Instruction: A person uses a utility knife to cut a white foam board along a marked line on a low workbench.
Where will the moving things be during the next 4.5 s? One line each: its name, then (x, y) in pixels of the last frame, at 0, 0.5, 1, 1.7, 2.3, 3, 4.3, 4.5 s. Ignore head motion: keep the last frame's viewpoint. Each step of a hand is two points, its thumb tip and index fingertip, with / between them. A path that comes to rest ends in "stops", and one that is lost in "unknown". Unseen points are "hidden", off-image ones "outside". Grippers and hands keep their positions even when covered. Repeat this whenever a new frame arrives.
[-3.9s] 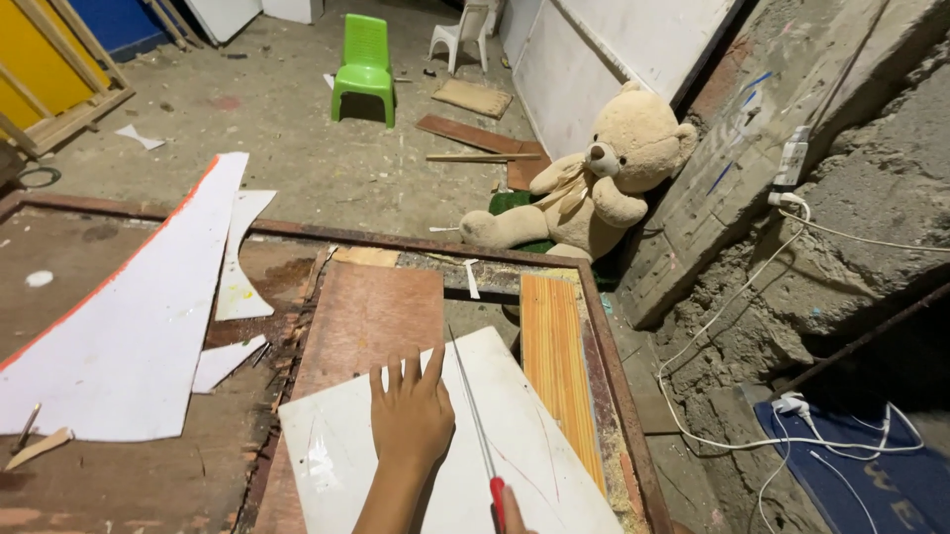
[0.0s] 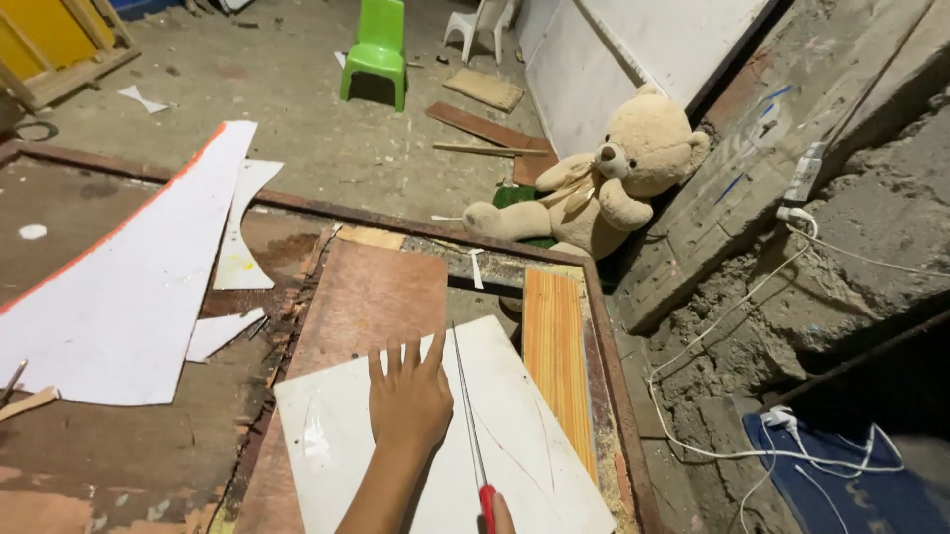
red-handled knife: hidden hidden hidden (491, 454) (488, 495) (479, 443) (483, 476) (479, 451)

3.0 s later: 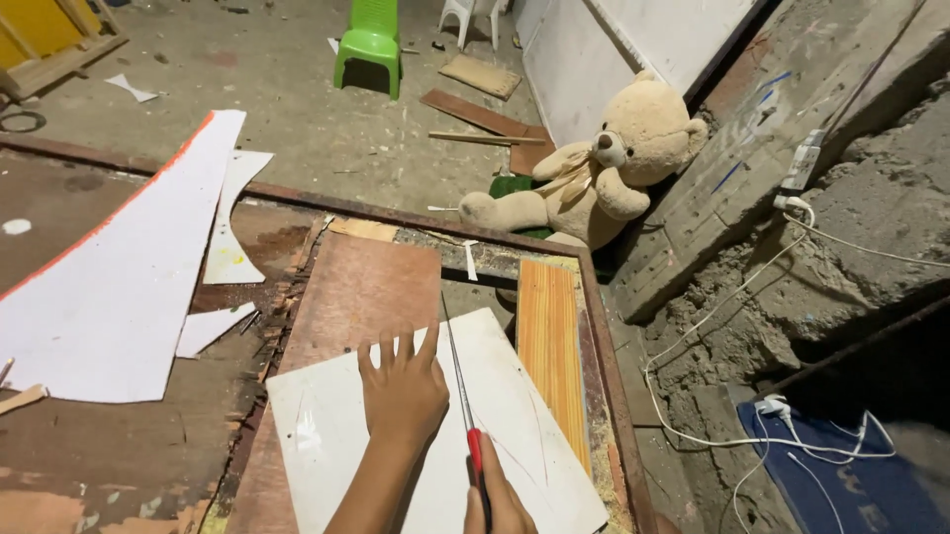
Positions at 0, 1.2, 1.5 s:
red-handled knife: (473, 433) (478, 465) (474, 441)
right hand: (483, 496)/(483, 438) outside/(490, 468) (480, 502)/(485, 453)

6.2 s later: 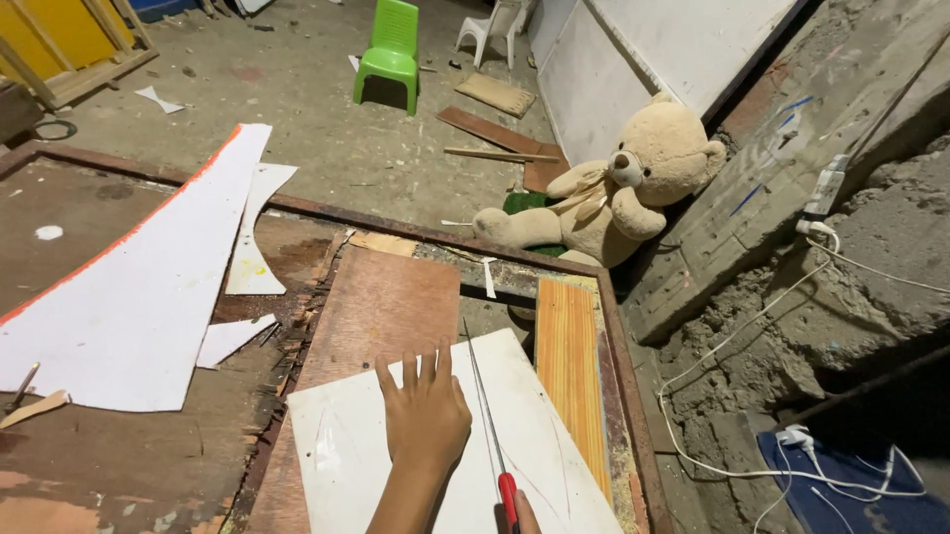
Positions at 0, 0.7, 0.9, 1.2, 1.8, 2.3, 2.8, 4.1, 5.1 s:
red-handled knife: hidden hidden (500, 464) (513, 492) (500, 457) (495, 433) (504, 440) (510, 449) (523, 476)
left hand: (452, 382)/(442, 339) (457, 379)/(445, 339) (459, 382)/(447, 341) (459, 384)/(448, 343) (458, 380)/(446, 340) (457, 378)/(444, 337) (458, 375)/(447, 332) (473, 395)/(462, 348) (474, 394)/(464, 348)

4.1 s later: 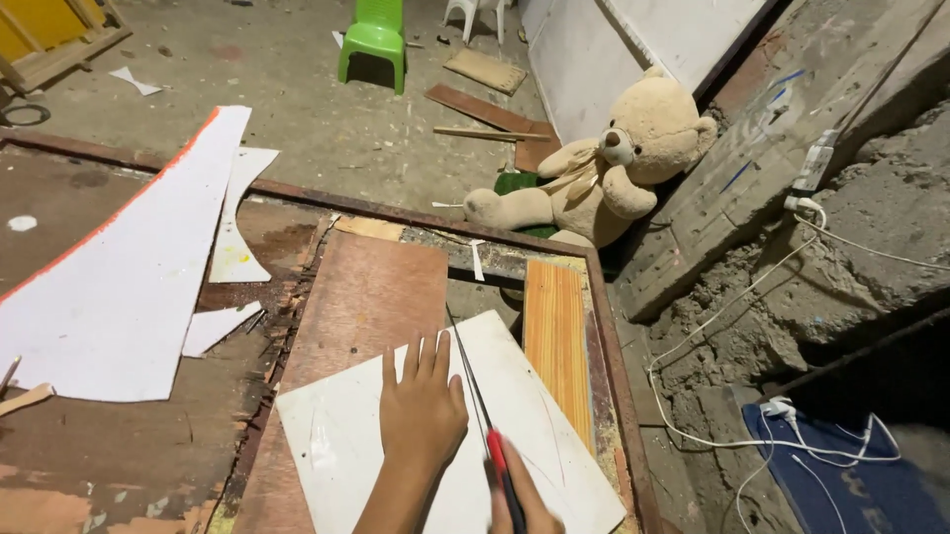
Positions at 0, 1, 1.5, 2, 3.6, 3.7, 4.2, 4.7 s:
red-handled knife: (491, 432) (504, 457) (507, 479) (508, 485) (508, 485) (492, 439) (507, 488) (519, 511)
right hand: (497, 482)/(497, 439) (498, 486)/(501, 444) (503, 519)/(509, 473) outside/(523, 494) (504, 533)/(517, 481) (496, 497)/(501, 446) (500, 533)/(510, 484) outside/(535, 518)

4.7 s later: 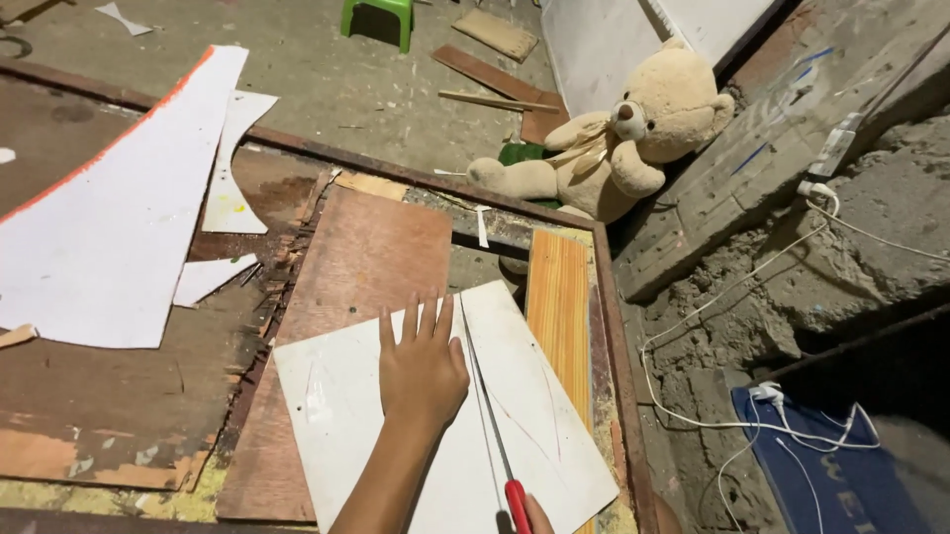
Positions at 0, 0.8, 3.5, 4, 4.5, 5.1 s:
red-handled knife: (511, 478) (481, 379) (496, 402) (494, 391) stops
white rectangular board with marked lines: (445, 408) (446, 406) (456, 397) (434, 391) (442, 394) (458, 404)
left hand: (457, 341)/(447, 295) (456, 338)/(449, 294) (446, 366)/(428, 313) (432, 359)/(425, 315) (458, 360)/(436, 309) (471, 361)/(458, 310)
right hand: (496, 527)/(526, 485) (487, 437)/(490, 382) (496, 460)/(509, 414) unknown

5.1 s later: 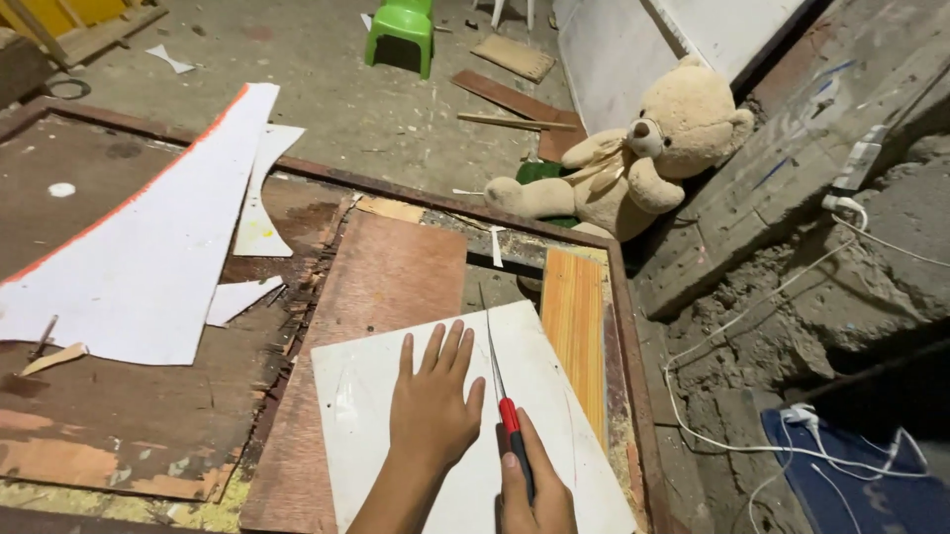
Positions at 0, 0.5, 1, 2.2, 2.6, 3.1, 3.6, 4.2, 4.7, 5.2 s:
red-handled knife: (506, 405) (526, 453) (531, 475) (502, 387) (522, 381) (524, 380) (524, 387) stops
left hand: (483, 380)/(470, 330) (476, 375)/(469, 328) (475, 373)/(467, 327) (478, 392)/(473, 341) (468, 368)/(441, 322) (388, 351)/(368, 309) (469, 366)/(433, 325) (462, 365)/(436, 322) (414, 318)/(378, 302) (475, 368)/(473, 324)
right hand: (511, 455)/(518, 408) (539, 492)/(529, 447) (550, 531)/(551, 481) (509, 427)/(513, 387) (536, 414)/(533, 378) stops

